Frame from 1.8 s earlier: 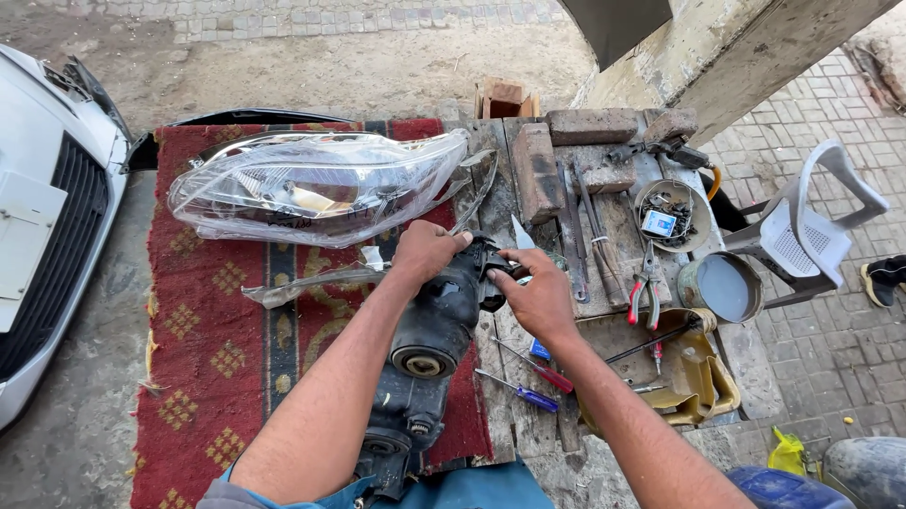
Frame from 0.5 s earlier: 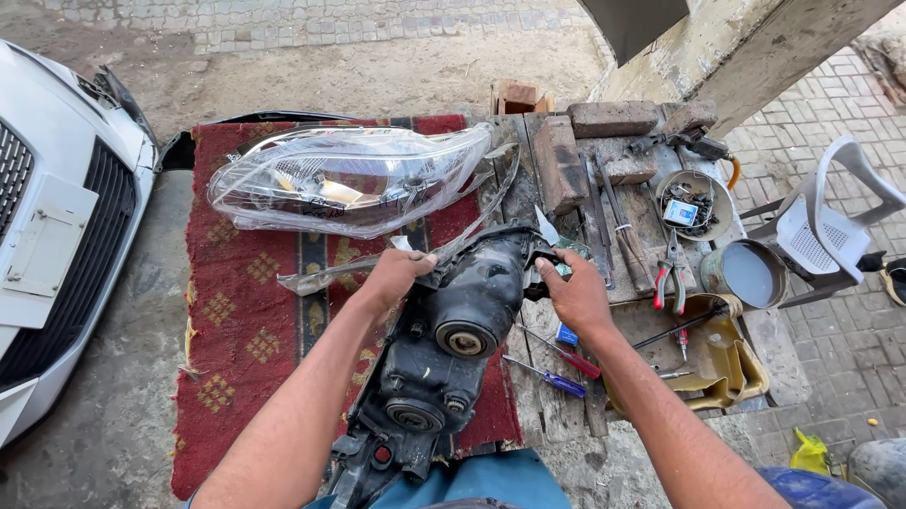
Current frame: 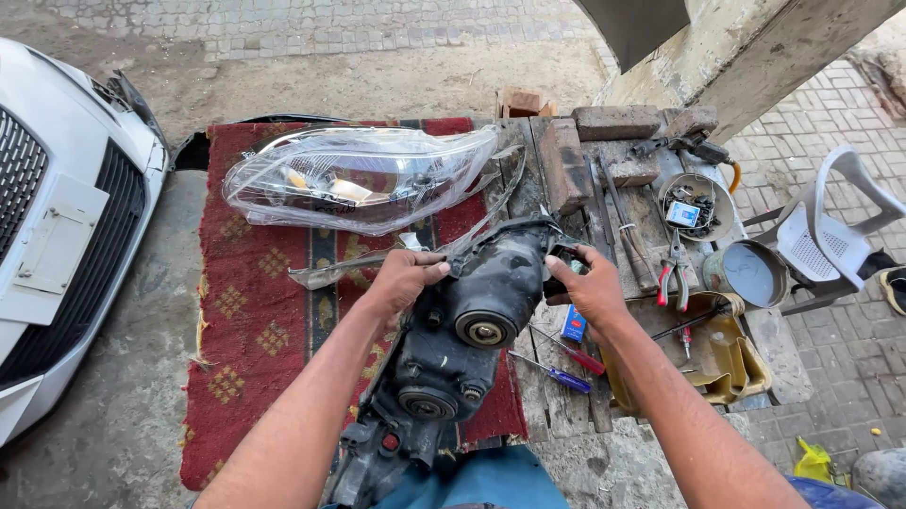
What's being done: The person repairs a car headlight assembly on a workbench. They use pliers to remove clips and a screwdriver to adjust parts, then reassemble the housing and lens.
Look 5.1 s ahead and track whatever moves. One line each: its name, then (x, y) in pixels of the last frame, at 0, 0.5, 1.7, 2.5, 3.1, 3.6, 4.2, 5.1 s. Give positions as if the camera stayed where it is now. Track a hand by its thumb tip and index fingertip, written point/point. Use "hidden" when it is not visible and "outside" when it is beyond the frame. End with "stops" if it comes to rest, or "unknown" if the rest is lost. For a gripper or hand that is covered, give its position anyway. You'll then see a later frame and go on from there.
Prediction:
black headlight housing: (453, 353) (419, 323) (409, 327) (403, 309) (411, 319) (415, 323) (411, 335) (421, 323)
left hand: (448, 266)/(444, 255) (474, 249)/(472, 236) (472, 317)/(461, 231) (414, 209)/(447, 224) (450, 239)/(452, 226) (450, 256)/(456, 228) (476, 322)/(456, 237) (479, 303)/(466, 229)
right hand: (551, 259)/(566, 250) (544, 294)/(569, 290) (478, 311)/(510, 253) (469, 310)/(495, 246) (476, 313)/(503, 251) (477, 317)/(503, 254) (483, 312)/(495, 255) (499, 296)/(508, 246)

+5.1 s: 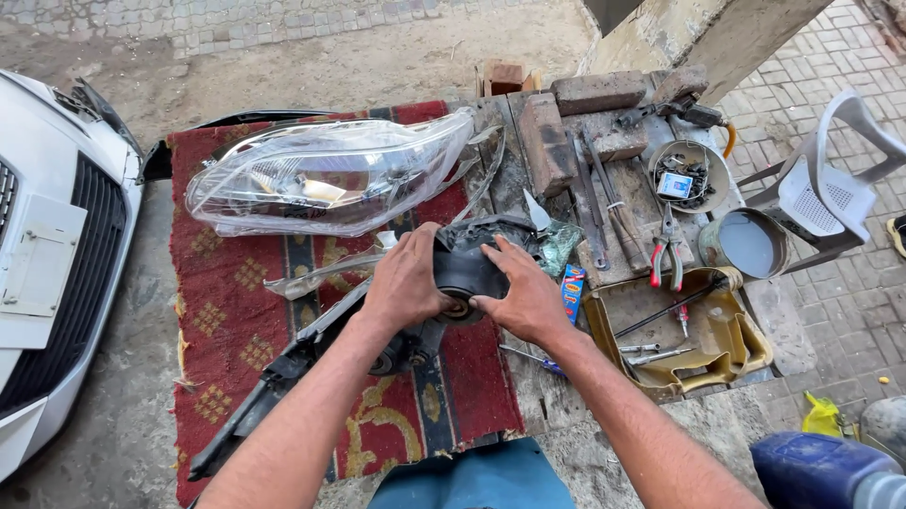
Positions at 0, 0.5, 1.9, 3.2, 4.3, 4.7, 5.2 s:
black headlight housing: (396, 332) (406, 325) (428, 318) (423, 327) (417, 338) stops
red-handled long-nose pliers: (667, 247) (671, 232) (659, 154) (676, 204) (697, 238) (694, 228) (695, 215)
left hand: (456, 306)/(436, 228) (466, 300)/(446, 227) (473, 298)/(453, 229) (477, 302)/(452, 230) (469, 312)/(449, 243) stops
right hand: (476, 297)/(482, 243) (645, 243)/(670, 235) (660, 173)/(659, 168) (683, 221)/(685, 221) (707, 247)/(708, 252) (703, 228)/(707, 232) (706, 226)/(703, 223)

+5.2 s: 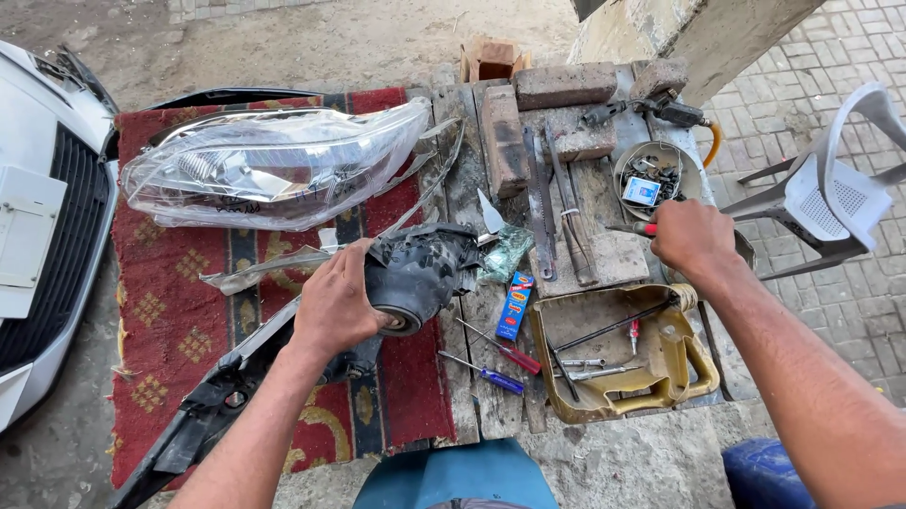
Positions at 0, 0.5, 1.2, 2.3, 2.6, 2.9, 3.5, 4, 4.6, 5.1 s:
black headlight housing: (328, 351) (343, 350) (349, 349) (345, 347) (339, 348) (346, 338) (348, 327) (348, 324) (344, 327) (347, 319)
red-handled long-nose pliers: (646, 229) (621, 148) (601, 126) (603, 151) (601, 164) (598, 156) stops
left hand: (392, 324)/(371, 248) (399, 330)/(377, 263) (410, 325)/(377, 258) (397, 324)/(372, 255) (396, 321)/(369, 250) (399, 317)/(373, 248) (406, 312)/(370, 238) stops
right hand: (658, 240)/(657, 237) (630, 164)/(631, 161) (603, 124)/(611, 147) (601, 164)/(605, 178) (601, 161)/(609, 172) (598, 169)/(601, 183) (598, 166)/(606, 173) stops

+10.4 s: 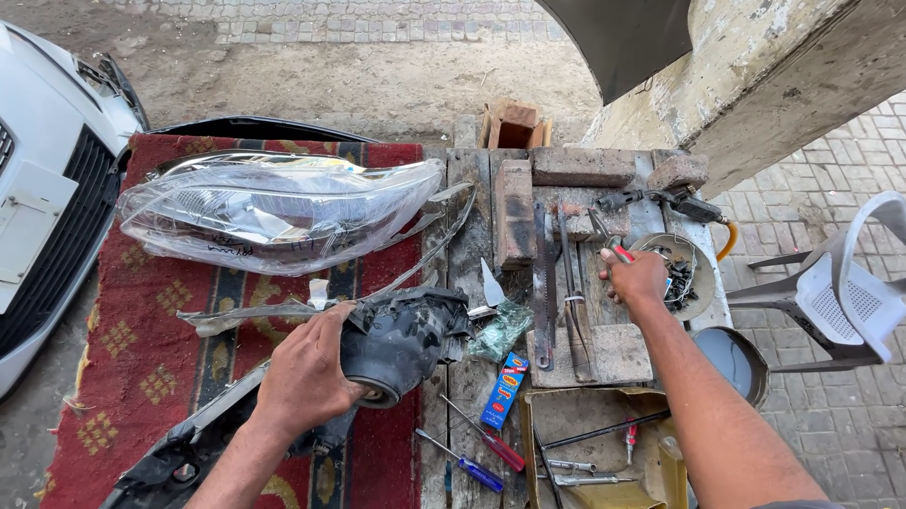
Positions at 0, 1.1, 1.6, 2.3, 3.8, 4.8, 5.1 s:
black headlight housing: (309, 402) (307, 401) (309, 400) (307, 398) (266, 410) stops
red-handled long-nose pliers: (613, 246) (613, 248) (602, 250) (599, 247) (430, 350) (414, 364) (416, 366)
left hand: (377, 378)/(352, 303) (378, 378)/(352, 302) (382, 377)/(352, 301) (381, 377)/(352, 300) (345, 408)/(344, 323) (347, 416)/(348, 336) (346, 417)/(347, 336)
right hand: (605, 259)/(611, 260) (604, 255)/(605, 261) (601, 249)/(597, 260) (600, 252)/(593, 260) (466, 362)/(427, 338) (441, 364)/(418, 354) (453, 368)/(420, 352)

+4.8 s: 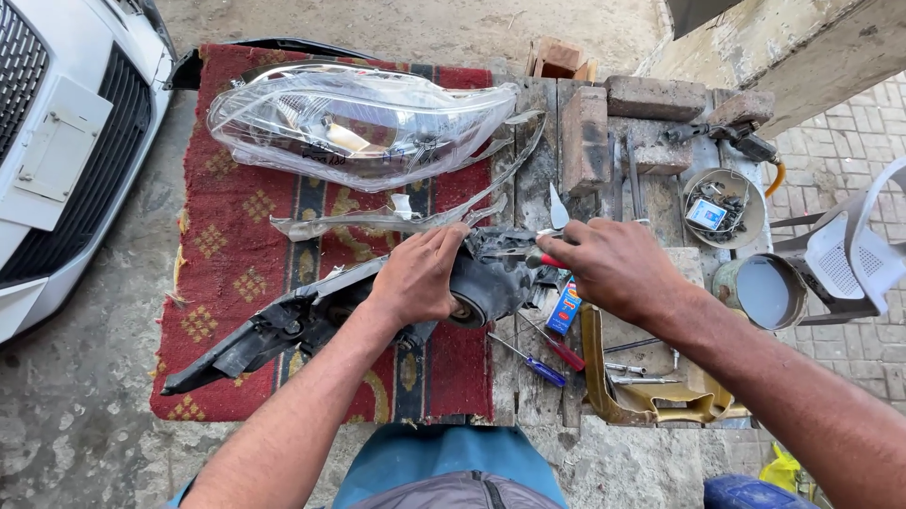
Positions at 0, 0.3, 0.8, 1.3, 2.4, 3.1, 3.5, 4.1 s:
black headlight housing: (394, 303) (394, 302) (393, 305) (393, 302) (393, 299) (400, 298) (413, 302) (420, 309)
red-handled long-nose pliers: (541, 257) (539, 260) (540, 260) (545, 248) (543, 262) (644, 239) (687, 255) (679, 269)
right hand: (571, 254)/(543, 249) (579, 260)/(543, 248) (582, 268)/(545, 251) (583, 260)/(548, 237) (578, 274)/(540, 247) (642, 263)/(647, 239) (667, 281)/(692, 270) (730, 258)/(748, 280)

